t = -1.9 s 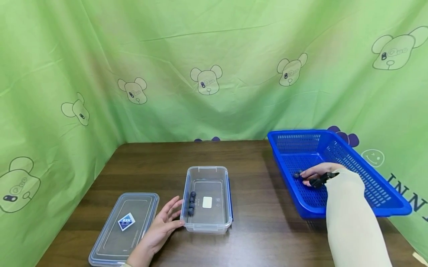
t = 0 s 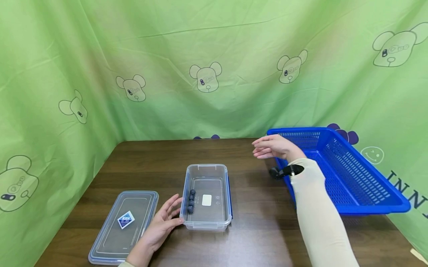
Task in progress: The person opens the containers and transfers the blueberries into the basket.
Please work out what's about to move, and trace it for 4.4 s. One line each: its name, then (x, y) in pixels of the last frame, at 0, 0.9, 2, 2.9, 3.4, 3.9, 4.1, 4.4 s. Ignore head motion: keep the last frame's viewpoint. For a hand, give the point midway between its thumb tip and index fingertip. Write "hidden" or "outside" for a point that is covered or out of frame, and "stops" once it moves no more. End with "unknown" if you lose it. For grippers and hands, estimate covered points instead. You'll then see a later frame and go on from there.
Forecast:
blueberry: (193, 192) (193, 192) (192, 192) (194, 168) (209, 157) (245, 143) (260, 140) (279, 138)
right hand: (265, 145) (207, 178) (203, 192) (204, 167) (220, 156) (255, 141) (271, 138) (291, 137)

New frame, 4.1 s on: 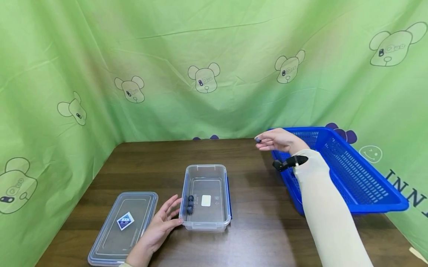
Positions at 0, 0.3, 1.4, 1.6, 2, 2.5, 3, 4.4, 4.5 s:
blueberry: (258, 140) (277, 138) (305, 165) (303, 170) (301, 174) (303, 182) stops
right hand: (269, 139) (289, 136) (316, 164) (313, 168) (313, 168) (307, 147) (285, 136) (202, 190) (201, 192)

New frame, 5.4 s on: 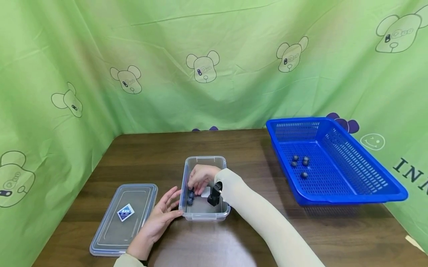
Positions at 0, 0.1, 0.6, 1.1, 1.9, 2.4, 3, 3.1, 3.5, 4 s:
blueberry: (191, 189) (191, 188) (194, 174) (212, 159) (252, 142) (273, 139) (296, 140) (299, 142) (303, 149) (304, 164)
right hand: (202, 188) (202, 186) (205, 173) (223, 159) (262, 140) (285, 137) (308, 139) (311, 141) (315, 148) (314, 165)

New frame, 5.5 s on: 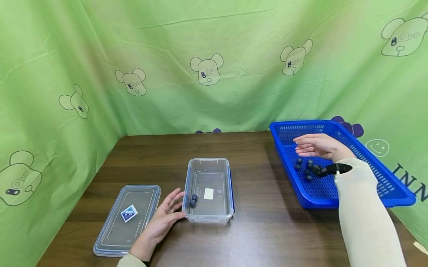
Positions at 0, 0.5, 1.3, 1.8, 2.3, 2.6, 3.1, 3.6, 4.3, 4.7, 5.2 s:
blueberry: (195, 197) (195, 197) (195, 197) (195, 197) (195, 197) (195, 199) (197, 193) (199, 178) (233, 156) (261, 146) (295, 143)
right hand: (308, 141) (284, 139) (228, 163) (208, 184) (205, 194) (205, 197) (207, 191) (209, 176) (243, 155) (271, 145) (307, 140)

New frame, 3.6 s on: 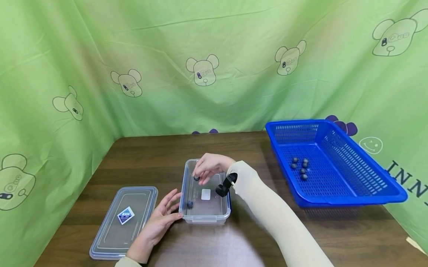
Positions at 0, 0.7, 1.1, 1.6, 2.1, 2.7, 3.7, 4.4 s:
blueberry: (196, 178) (229, 156) (257, 146) (290, 142) (305, 146) (302, 159) (299, 165) (299, 165)
right hand: (206, 176) (239, 154) (266, 144) (302, 139) (317, 144) (314, 157) (310, 154) (288, 144)

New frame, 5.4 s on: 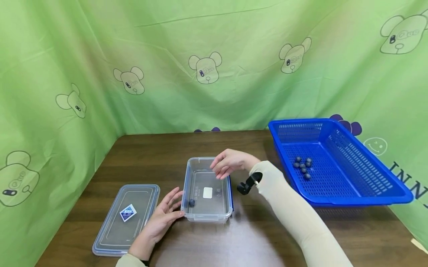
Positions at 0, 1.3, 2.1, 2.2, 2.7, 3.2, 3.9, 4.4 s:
blueberry: (191, 202) (193, 202) (198, 178) (200, 176) (212, 165) (245, 150) (303, 145) hidden
right hand: (224, 170) (203, 202) (208, 178) (209, 175) (223, 164) (255, 148) (315, 143) unknown

